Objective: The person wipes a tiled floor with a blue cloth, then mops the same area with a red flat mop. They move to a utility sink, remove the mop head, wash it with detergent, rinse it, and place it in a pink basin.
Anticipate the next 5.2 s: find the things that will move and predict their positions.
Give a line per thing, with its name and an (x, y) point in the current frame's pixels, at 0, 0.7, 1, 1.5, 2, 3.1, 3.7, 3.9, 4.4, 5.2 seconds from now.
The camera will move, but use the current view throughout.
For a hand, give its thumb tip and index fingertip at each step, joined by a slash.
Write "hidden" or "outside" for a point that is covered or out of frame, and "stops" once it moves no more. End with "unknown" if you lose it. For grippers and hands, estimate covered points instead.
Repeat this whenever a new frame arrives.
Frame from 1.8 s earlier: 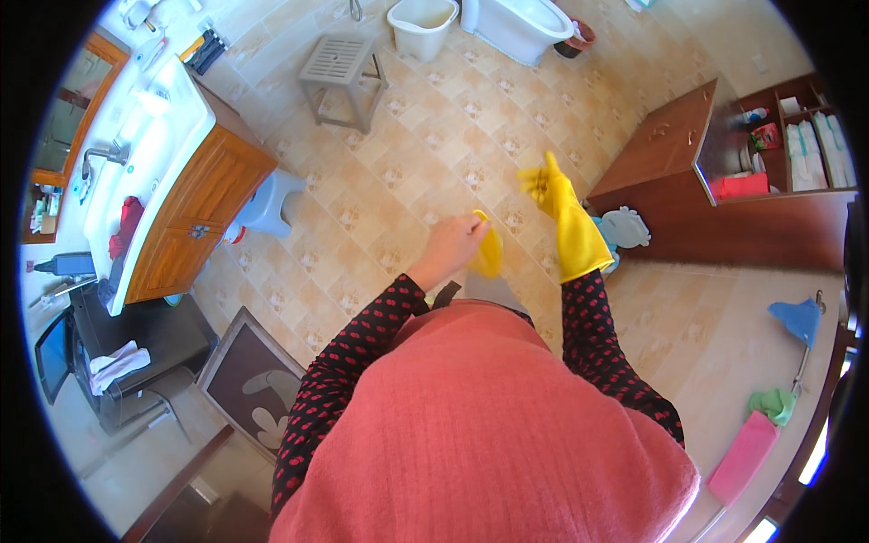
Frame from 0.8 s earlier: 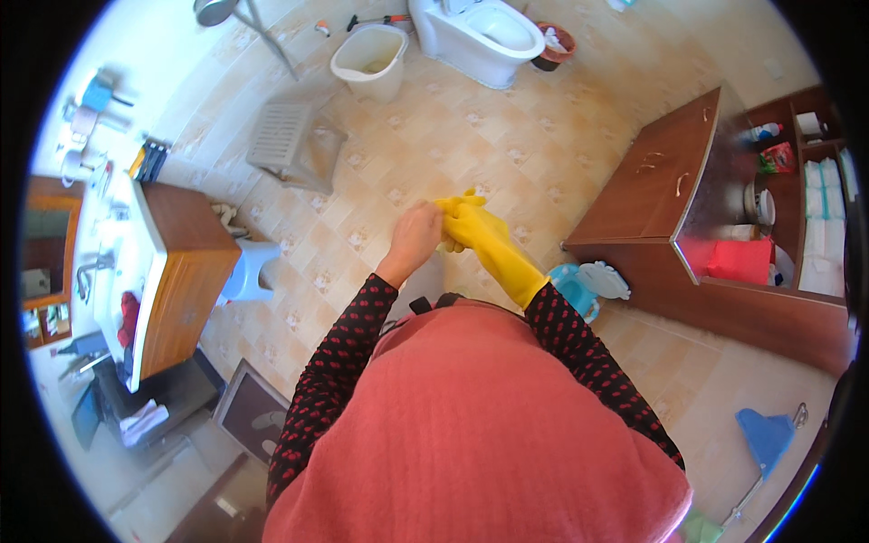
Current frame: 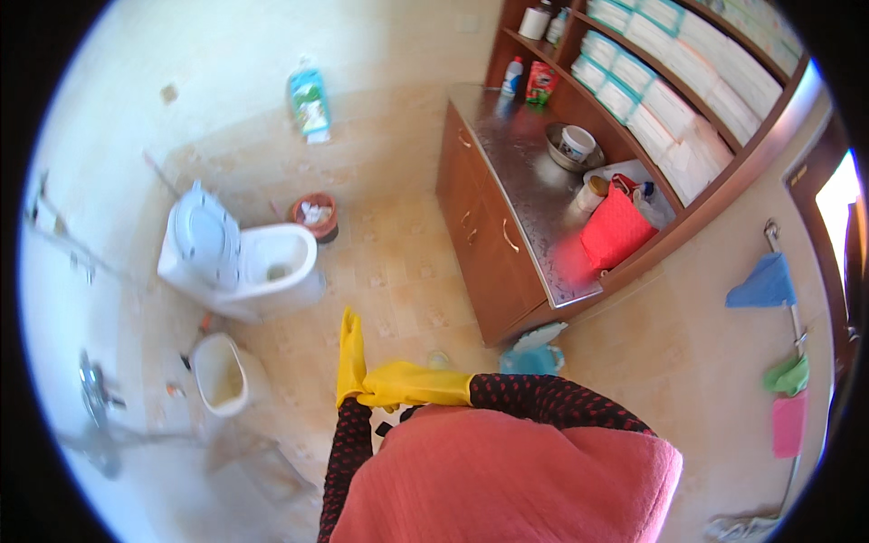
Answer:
red OMO detergent pouch: (540, 84) (540, 84) (540, 84) (540, 87) (534, 109) (275, 540) outside outside hidden hidden
left hand: (355, 322)/(352, 319) (336, 251)/(341, 253) (337, 232)/(343, 236) (321, 265)/(321, 270) (330, 295)/(332, 301) (305, 515)/(300, 526) outside outside outside unknown
right hand: (371, 399)/(388, 404) (365, 236)/(371, 247) (466, 127)/(475, 132) (526, 86)/(544, 95) (538, 101)/(547, 108) (263, 506)/(263, 508) outside outside outside unknown

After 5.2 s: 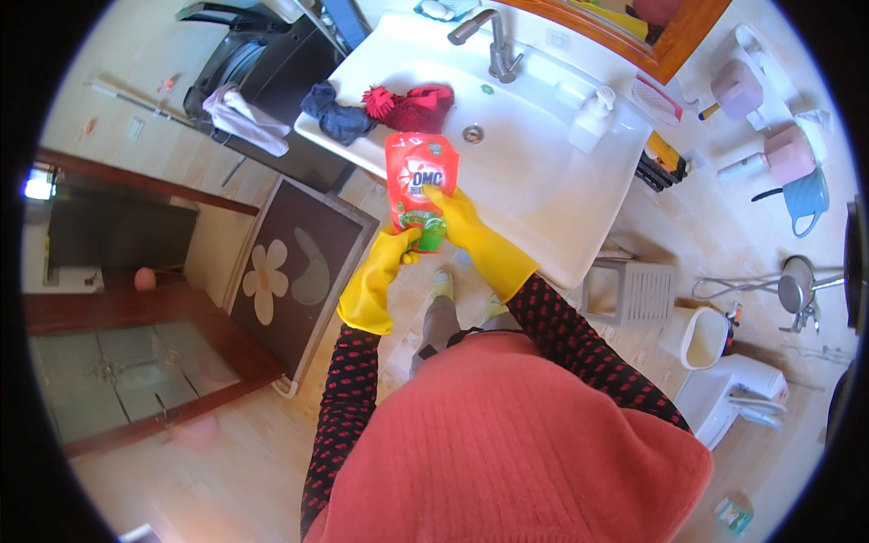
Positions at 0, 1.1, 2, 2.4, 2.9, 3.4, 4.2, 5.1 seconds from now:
red OMO detergent pouch: (421, 187) (403, 143) (409, 138) (534, 88) (549, 52) stops
red chenille mop head: (411, 106) (411, 106) (411, 106) (411, 106) (411, 106) (411, 106) (411, 106) (432, 111)
metal faucet lever handle: (516, 62) (516, 62) (516, 62) (516, 62) (516, 62) (521, 61) (536, 77) (537, 81)
left hand: (418, 229)/(422, 231) (383, 175)/(387, 178) (395, 172)/(405, 170) (398, 161)/(412, 158) (393, 166)/(405, 163) (393, 167)/(403, 163) (395, 162)/(405, 160) (452, 123)/(452, 113)
right hand: (428, 186)/(420, 179) (426, 124)/(419, 124) (428, 123)/(429, 131) (549, 95)/(557, 115) (574, 64)/(595, 55) (525, 75)/(518, 64) (553, 80)/(563, 67) (540, 125)/(546, 114)

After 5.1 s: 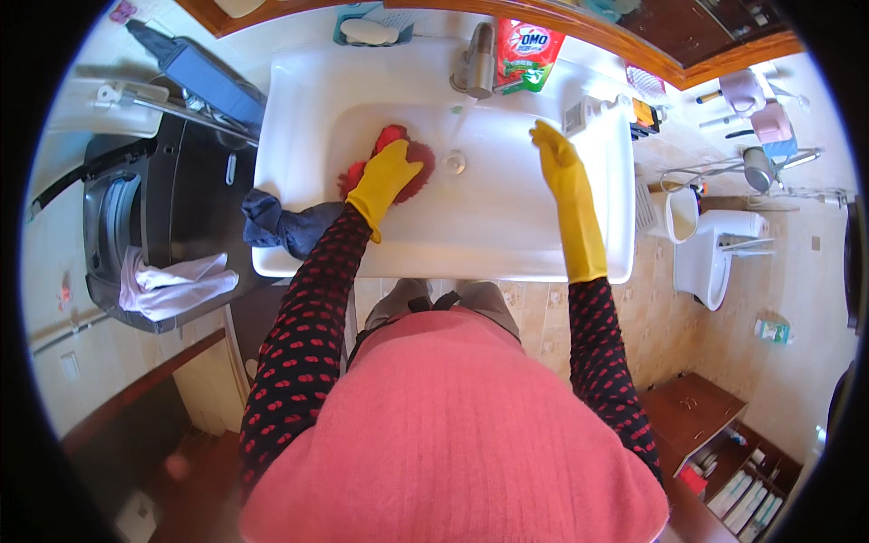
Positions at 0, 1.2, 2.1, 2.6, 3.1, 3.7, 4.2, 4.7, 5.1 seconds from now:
red chenille mop head: (391, 163) (452, 179) (456, 176) (457, 161) (469, 167) (462, 175) (454, 184) (449, 171) (458, 163)
left hand: (422, 167)/(410, 152) (441, 181)/(440, 170) (437, 154)/(435, 144) (439, 149)/(431, 132) (450, 157)/(444, 141) (446, 165)/(442, 154) (443, 175)/(438, 161) (439, 155)/(437, 149) (449, 145)/(443, 144)
right hand: (538, 142)/(537, 126) (455, 183)/(451, 162) (474, 175)/(473, 163) (478, 163)/(475, 153) (476, 153)/(481, 137) (467, 169)/(466, 154) (463, 176)/(462, 161) (463, 169)/(462, 155) (467, 154)/(469, 154)

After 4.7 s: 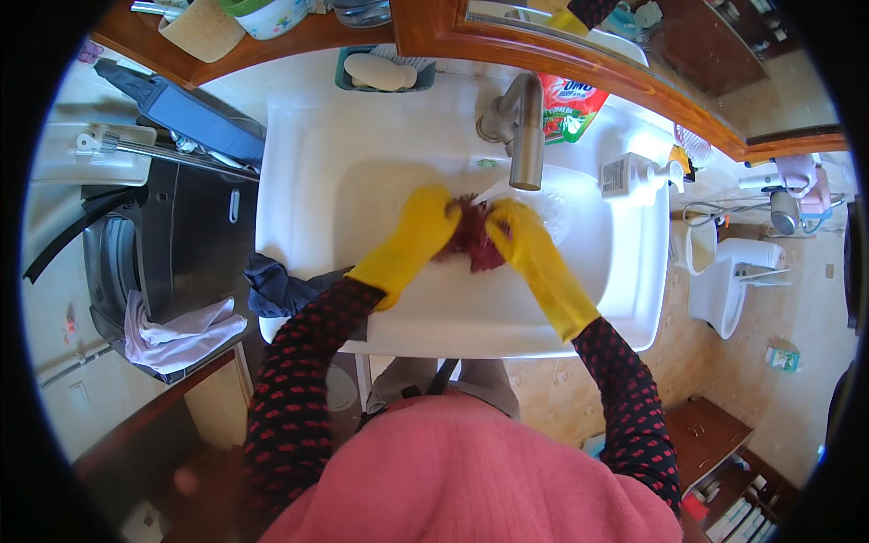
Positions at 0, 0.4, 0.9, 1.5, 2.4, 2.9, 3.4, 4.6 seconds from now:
red chenille mop head: (472, 232) (482, 218) (487, 226) (488, 216) (475, 238) (469, 238) (476, 231) (477, 240)
left hand: (461, 210)/(458, 201) (472, 194)/(465, 192) (474, 206)/(466, 205) (477, 208)/(476, 191) (473, 243)/(469, 228) (462, 240)/(461, 211) (453, 212)/(438, 199) (466, 235)/(458, 214)
right hand: (488, 228)/(488, 211) (491, 208)/(493, 205) (492, 202)/(491, 201) (499, 202)/(499, 195) (486, 239)/(487, 230) (494, 244)/(493, 219) (500, 249)/(491, 228) (488, 252)/(482, 230)

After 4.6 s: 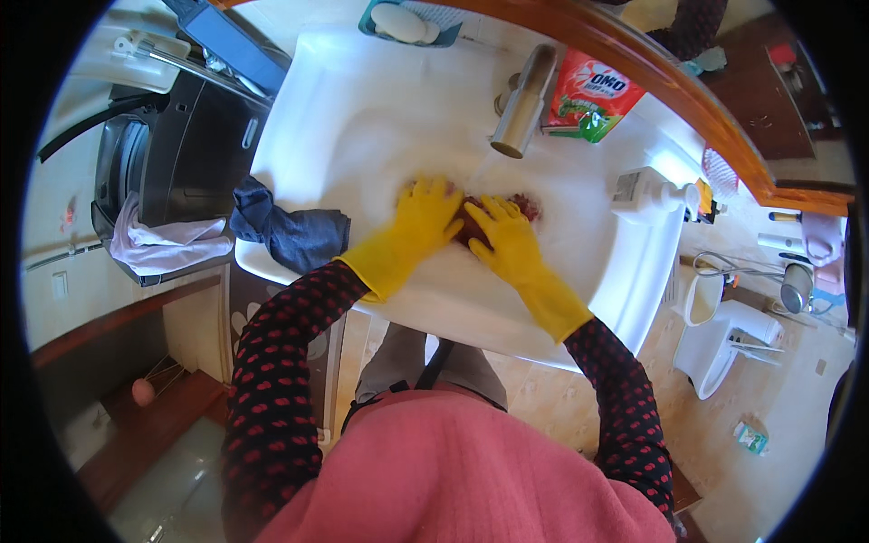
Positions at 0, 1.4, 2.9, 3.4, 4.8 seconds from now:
red chenille mop head: (471, 217) (481, 207) (468, 214) (479, 195) (478, 225)
left hand: (462, 210)/(459, 187) (482, 184)/(474, 175) (452, 187)/(447, 178) (473, 163)/(464, 161) (477, 198)/(472, 187)
right hand: (479, 232)/(478, 208) (485, 195)/(492, 184) (491, 222)/(496, 190) (507, 184)/(513, 178) (493, 196)/(496, 188)

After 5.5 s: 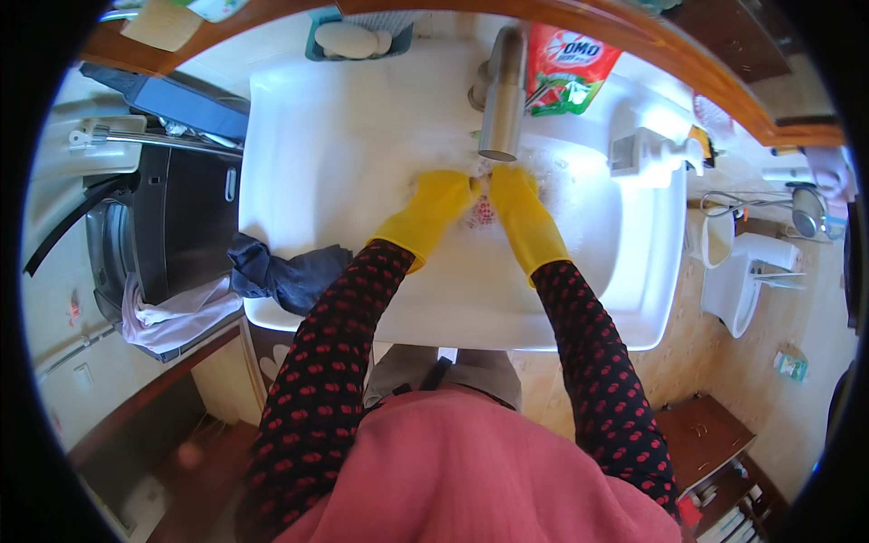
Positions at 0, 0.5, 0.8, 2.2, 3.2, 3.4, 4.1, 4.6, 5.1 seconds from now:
red chenille mop head: (482, 206) (459, 225) (455, 190) (474, 209) (470, 175) (473, 202) (451, 190) (446, 221) (454, 204)
left hand: (471, 184)/(459, 183) (457, 207)/(448, 183) (432, 165)/(429, 161) (455, 203)/(449, 183) (455, 173)/(450, 164) (440, 188)/(432, 156) (440, 179)/(449, 172) (425, 196)/(445, 189) (435, 175)/(439, 177)
right hand: (485, 176)/(492, 178) (470, 204)/(474, 186) (489, 196)/(491, 183) (492, 220)/(493, 193) (484, 185)/(482, 172) (507, 207)/(520, 168) (474, 193)/(462, 172) (453, 239)/(455, 182) (488, 218)/(505, 187)

